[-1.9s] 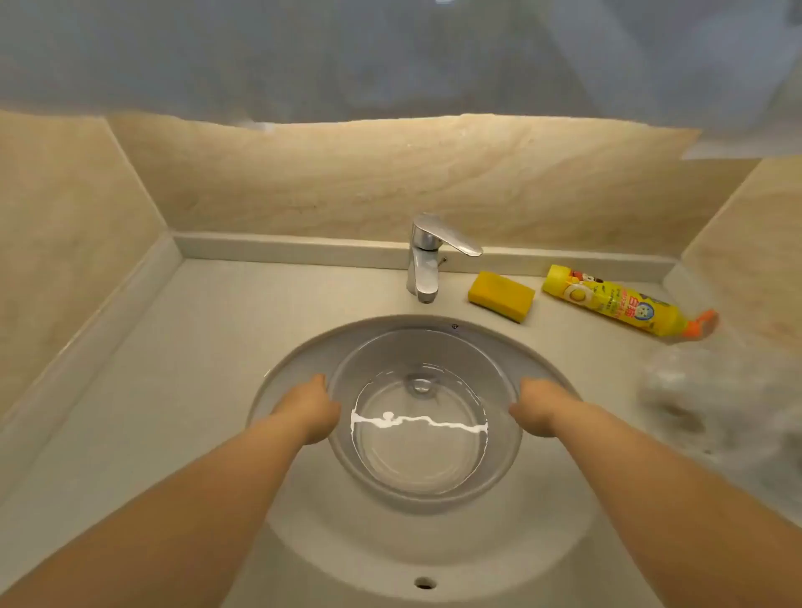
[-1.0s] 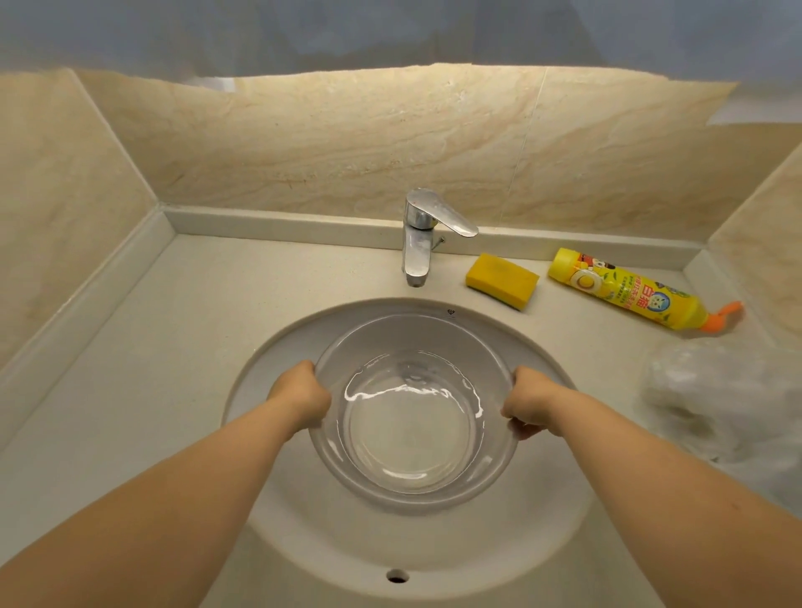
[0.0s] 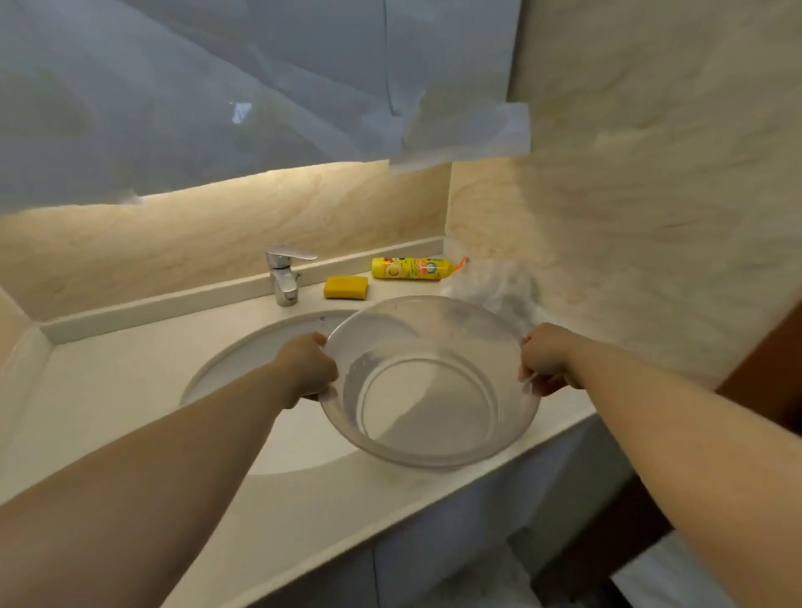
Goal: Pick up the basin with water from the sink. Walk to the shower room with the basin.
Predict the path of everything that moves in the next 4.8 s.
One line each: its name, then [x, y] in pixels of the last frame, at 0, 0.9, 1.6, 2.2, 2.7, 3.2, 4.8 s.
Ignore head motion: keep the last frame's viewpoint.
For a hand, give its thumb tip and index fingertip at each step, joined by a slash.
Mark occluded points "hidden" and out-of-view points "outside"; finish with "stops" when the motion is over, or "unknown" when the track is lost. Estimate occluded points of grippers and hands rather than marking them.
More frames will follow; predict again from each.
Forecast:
translucent plastic basin: [429, 382] outside outside outside outside outside outside
left hand: [335, 375]/[336, 348] outside outside outside outside outside outside
right hand: [537, 371]/[522, 370] outside outside outside outside outside outside

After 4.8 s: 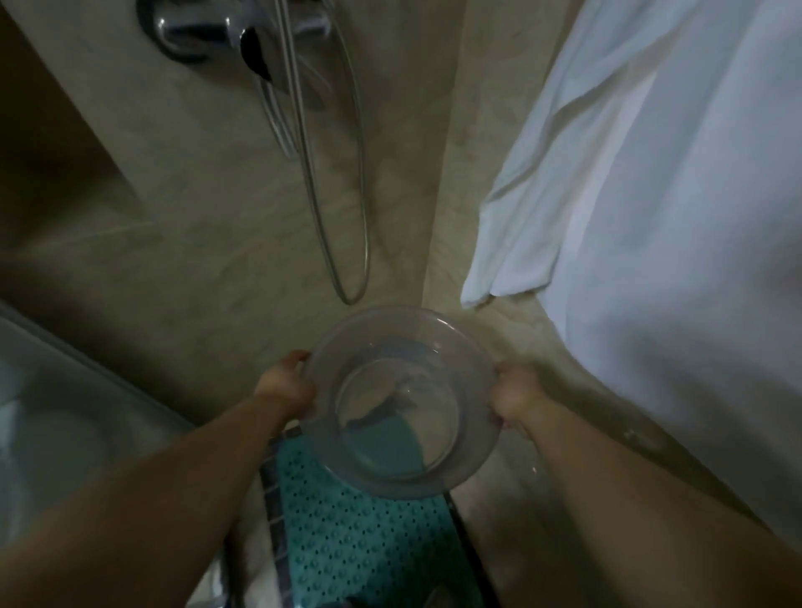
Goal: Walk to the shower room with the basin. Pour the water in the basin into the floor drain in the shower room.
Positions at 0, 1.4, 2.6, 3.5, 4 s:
translucent plastic basin: [401, 401] [395, 422] stops
left hand: [310, 384]/[311, 357] [358, 409]/[356, 397] [367, 402]/[363, 397] [367, 398]/[361, 391] [364, 398]/[358, 392]
right hand: [493, 390]/[487, 376] [434, 424]/[436, 419] [438, 419]/[441, 420] stops

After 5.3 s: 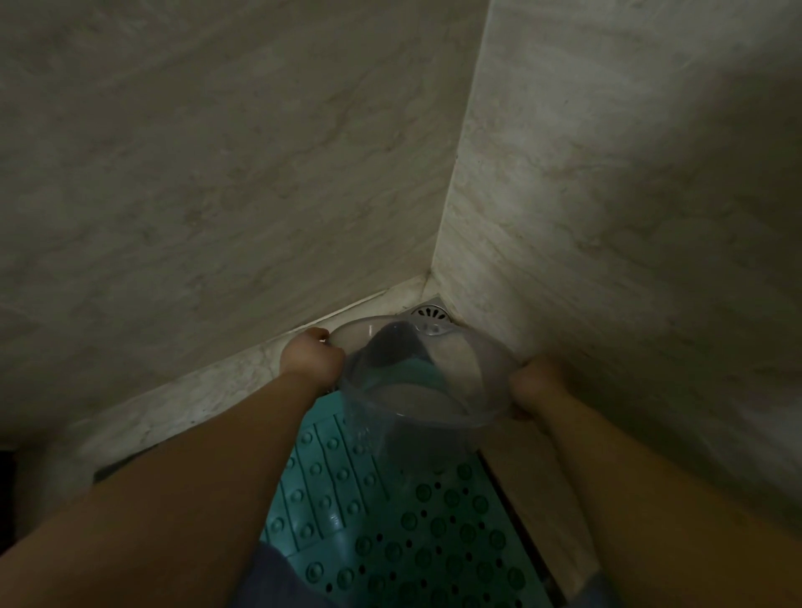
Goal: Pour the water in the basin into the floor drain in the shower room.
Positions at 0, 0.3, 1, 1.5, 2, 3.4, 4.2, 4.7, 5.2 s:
translucent plastic basin: [421, 391] [421, 391] [423, 389] [424, 388] [424, 386] [425, 381] [425, 376] stops
left hand: [331, 349]/[326, 333] [331, 349]/[325, 333] [332, 348]/[326, 332] [336, 346]/[332, 333] [338, 342]/[331, 330] [339, 327]/[335, 323] [342, 318]/[333, 317] [341, 309]/[334, 315] [342, 302]/[335, 308]
right hand: [513, 383]/[514, 385] [512, 379]/[513, 376] [520, 374]/[513, 370] [518, 370]/[507, 369] [516, 367]/[507, 365] [517, 362]/[503, 366] [518, 359]/[503, 365] [518, 356]/[504, 363] [517, 342]/[504, 358]

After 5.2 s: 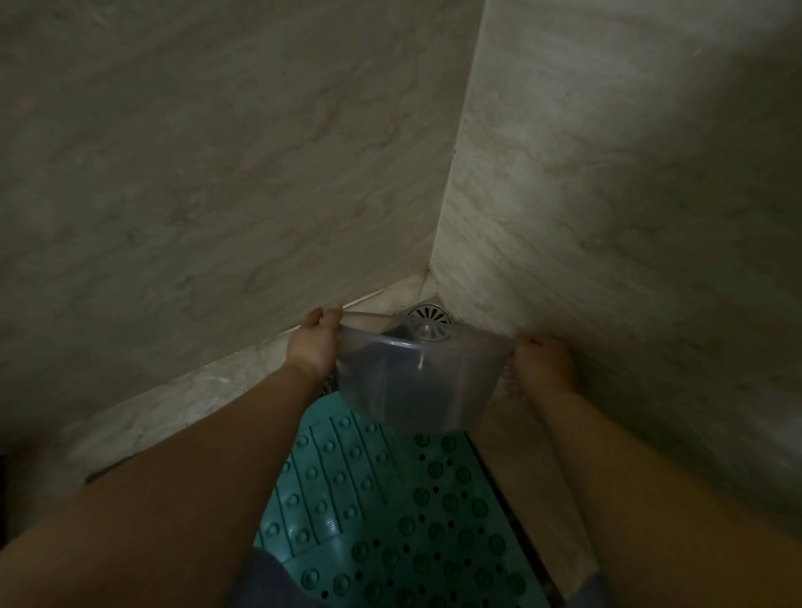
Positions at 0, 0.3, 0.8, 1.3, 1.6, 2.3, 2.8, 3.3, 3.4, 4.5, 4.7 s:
translucent plastic basin: [421, 374] [421, 372] [421, 371] [421, 370] [422, 369] [421, 358] [418, 348] [417, 339] [417, 337] [421, 328] [421, 327]
left hand: [337, 303]/[330, 309] [335, 301]/[332, 309] [334, 300]/[330, 307] [336, 299]/[330, 307] [332, 295]/[329, 304] [329, 289]/[331, 300] [328, 286]/[335, 298] [328, 282]/[338, 295] [327, 281]/[340, 294] [359, 288]/[350, 298] [361, 287]/[348, 297]
right hand: [517, 344]/[504, 360] [513, 341]/[499, 358] [513, 336]/[500, 357] [512, 335]/[500, 352] [516, 332]/[501, 353] [514, 328]/[504, 339] [511, 309]/[502, 312] [509, 300]/[505, 303] [503, 302]/[505, 299] [501, 285]/[510, 306] [503, 284]/[512, 306]

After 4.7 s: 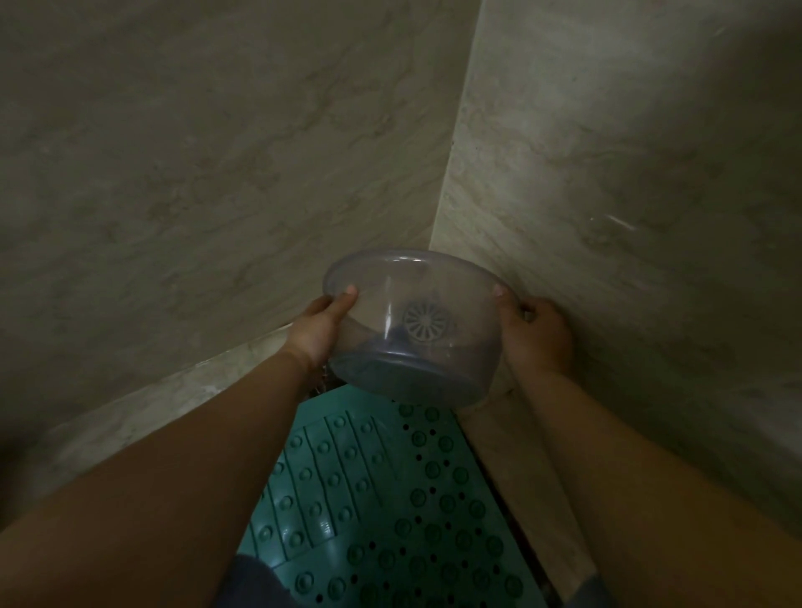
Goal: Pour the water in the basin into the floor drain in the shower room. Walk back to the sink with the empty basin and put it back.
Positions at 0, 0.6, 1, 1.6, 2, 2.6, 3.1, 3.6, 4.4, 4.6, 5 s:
translucent plastic basin: [417, 326] [419, 323] [415, 323] [389, 336] [220, 364] hidden hidden hidden hidden hidden hidden
left hand: [355, 284]/[343, 294] [357, 278]/[336, 289] [345, 278]/[335, 293] [272, 324]/[275, 327] outside unknown
right hand: [503, 282]/[511, 303] [507, 276]/[512, 305] [500, 275]/[505, 304] [508, 332]/[493, 327] [633, 226]/[581, 219] unknown

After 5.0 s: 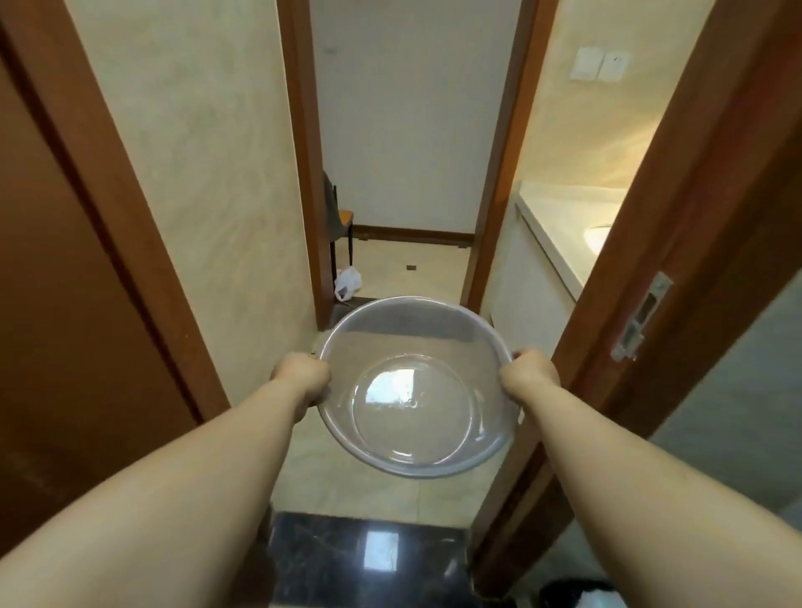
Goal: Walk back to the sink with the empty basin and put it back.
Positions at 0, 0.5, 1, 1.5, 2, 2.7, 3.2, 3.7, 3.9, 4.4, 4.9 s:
translucent plastic basin: [416, 387] [441, 261] [519, 219] [606, 211] [652, 251] [649, 267] stops
left hand: [325, 374]/[332, 373] [380, 246]/[382, 251] [480, 196]/[482, 200] [569, 189]/[576, 191] [630, 230]/[636, 228] [642, 241]/[643, 246] [632, 237]/[636, 241] [618, 245]/[634, 248] [620, 244]/[635, 249] [623, 242]/[638, 245] [624, 243]/[640, 241]
right hand: [508, 367]/[507, 361] [500, 253]/[500, 257] [576, 225]/[576, 231] [659, 222]/[657, 228] [688, 271]/[695, 282] [688, 277]/[700, 292] [683, 272]/[700, 286] [678, 284]/[686, 281] [677, 282]/[681, 281] [674, 281]/[674, 288] [674, 283]/[673, 291]

